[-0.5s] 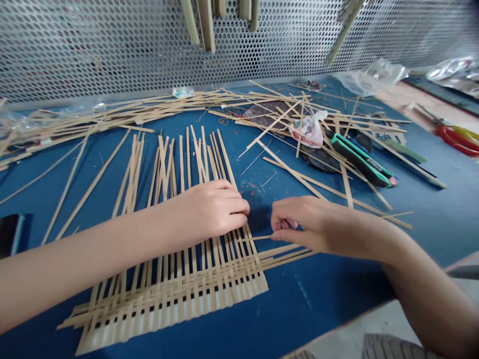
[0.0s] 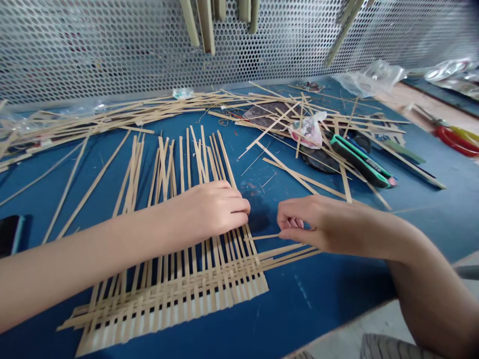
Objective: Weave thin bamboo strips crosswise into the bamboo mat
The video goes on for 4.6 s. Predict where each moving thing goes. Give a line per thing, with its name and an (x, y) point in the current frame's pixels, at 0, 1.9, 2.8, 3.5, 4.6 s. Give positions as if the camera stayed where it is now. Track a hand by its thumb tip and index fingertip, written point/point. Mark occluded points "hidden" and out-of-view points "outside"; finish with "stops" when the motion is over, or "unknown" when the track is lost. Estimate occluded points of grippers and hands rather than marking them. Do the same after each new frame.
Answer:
thin bamboo strip: (328, 225) (319, 215) (325, 218) (331, 216) (327, 209)
partly woven bamboo mat: (181, 257) (169, 275) stops
left hand: (243, 216)/(244, 223) (222, 220)/(229, 237) (229, 221)/(225, 239) (236, 225)/(228, 237) (228, 230)/(244, 241)
right hand: (283, 232)/(290, 236) (272, 229)/(275, 231) (278, 231)/(277, 233) (283, 230)/(281, 232) (270, 234)/(275, 235)

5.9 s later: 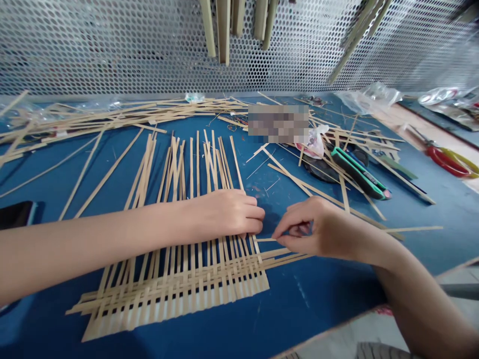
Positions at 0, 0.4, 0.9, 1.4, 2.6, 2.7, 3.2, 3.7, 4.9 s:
thin bamboo strip: (343, 233) (345, 234) (343, 233) (322, 221) (322, 215) (315, 229) (330, 214) (334, 214) (322, 214)
left hand: (257, 226)/(253, 233) (256, 224)/(254, 230) (254, 218)/(248, 227) (252, 217)/(247, 222) (249, 215)/(246, 218) (248, 214)/(245, 219) (245, 208)/(245, 219) (228, 207)/(245, 222) (244, 209)/(245, 219)
right hand: (287, 239)/(275, 244) (286, 240)/(272, 246) (286, 239)/(275, 243) (283, 249)/(270, 258) (282, 246)/(273, 257) (280, 243)/(275, 250) (279, 231)/(282, 234) (272, 230)/(276, 233) (270, 227)/(270, 233)

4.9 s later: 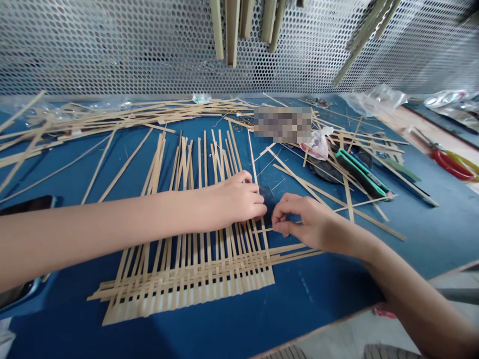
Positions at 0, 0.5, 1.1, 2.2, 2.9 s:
thin bamboo strip: (326, 212) (324, 216) (323, 213) (309, 219) (309, 212)
left hand: (251, 206)/(251, 217) (249, 206)/(252, 217) (246, 229)/(253, 225) (234, 212)/(234, 228) (225, 221)/(234, 241)

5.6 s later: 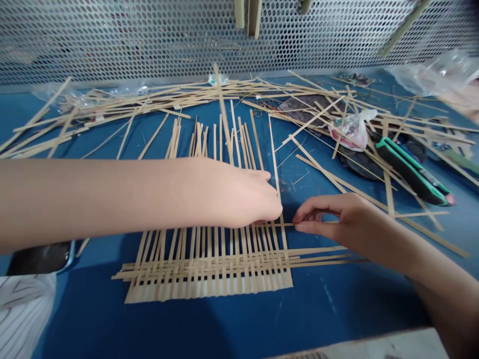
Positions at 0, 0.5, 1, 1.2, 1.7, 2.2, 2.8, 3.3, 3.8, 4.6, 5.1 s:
thin bamboo strip: (348, 219) (348, 219) (348, 226) (349, 228) (352, 228) (347, 227) (338, 218) (329, 227) (331, 230) (322, 227) (317, 225)
partly woven bamboo mat: hidden hidden (210, 241) (209, 241) (209, 240) (209, 242) (209, 242) (209, 241) (210, 241) (214, 241) (219, 239)

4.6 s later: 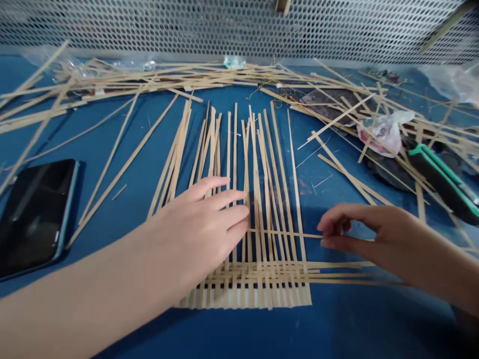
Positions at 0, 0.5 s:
left hand: (232, 226)/(245, 227) (227, 244)/(248, 231)

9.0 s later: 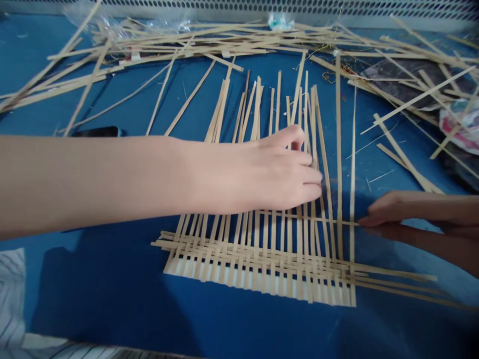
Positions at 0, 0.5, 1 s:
left hand: (291, 176)/(294, 193) (246, 180)/(252, 200) (252, 185)/(252, 209)

